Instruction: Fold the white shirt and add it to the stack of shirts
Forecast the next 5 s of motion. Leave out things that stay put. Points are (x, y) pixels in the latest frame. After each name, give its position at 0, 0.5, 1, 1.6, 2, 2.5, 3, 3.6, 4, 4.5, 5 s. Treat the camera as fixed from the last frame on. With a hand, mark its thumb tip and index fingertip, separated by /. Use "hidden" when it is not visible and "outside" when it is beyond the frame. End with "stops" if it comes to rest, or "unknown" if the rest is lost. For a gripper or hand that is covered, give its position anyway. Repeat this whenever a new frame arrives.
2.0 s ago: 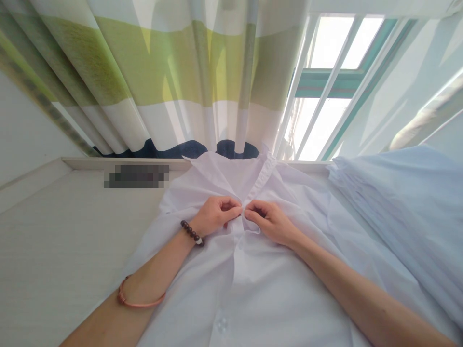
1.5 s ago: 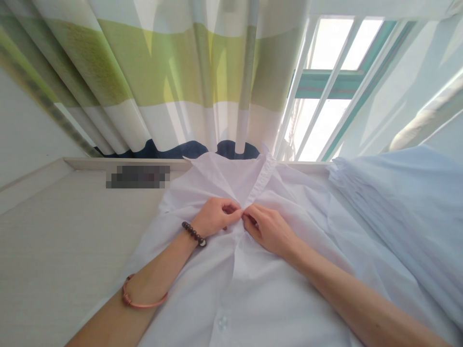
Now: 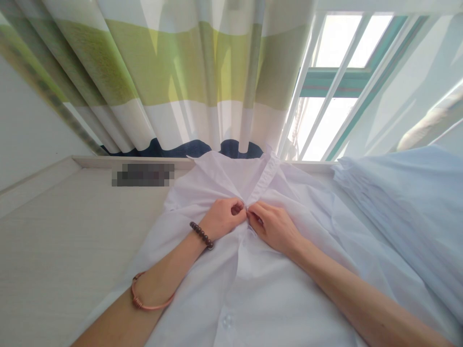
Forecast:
left hand: (246, 213)/(245, 215) (248, 211)/(244, 216) (247, 214)/(244, 218) (248, 216)/(246, 219) (251, 232)/(248, 235) (233, 197)/(235, 195) (232, 196)/(219, 201) (231, 202)/(220, 186) (228, 201)/(228, 189) (226, 201)/(228, 190) (231, 202)/(221, 186)
right hand: (251, 215)/(253, 224) (250, 210)/(252, 220) (250, 215)/(253, 221) (254, 219)/(256, 223) (255, 204)/(258, 206) (263, 203)/(264, 206) (265, 198)/(266, 199) (259, 201)/(260, 204) (259, 201)/(260, 203) (259, 202)/(260, 204) (259, 211)/(257, 213)

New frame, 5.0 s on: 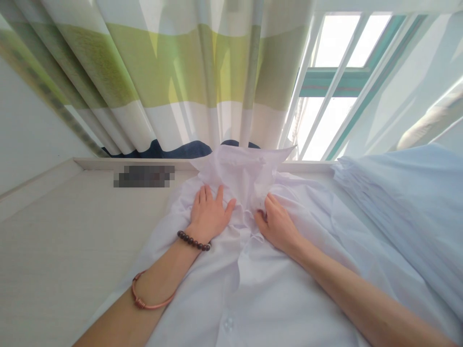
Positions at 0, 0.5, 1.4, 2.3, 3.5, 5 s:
left hand: (231, 203)/(221, 187) (230, 200)/(233, 190) (232, 186)/(218, 176) (253, 206)/(253, 202) (252, 209)/(250, 207) (251, 206)/(246, 206)
right hand: (260, 211)/(257, 213) (252, 215)/(244, 213) (256, 204)/(261, 207) (257, 206)/(259, 211) (256, 209)/(260, 210) (255, 208)/(267, 213)

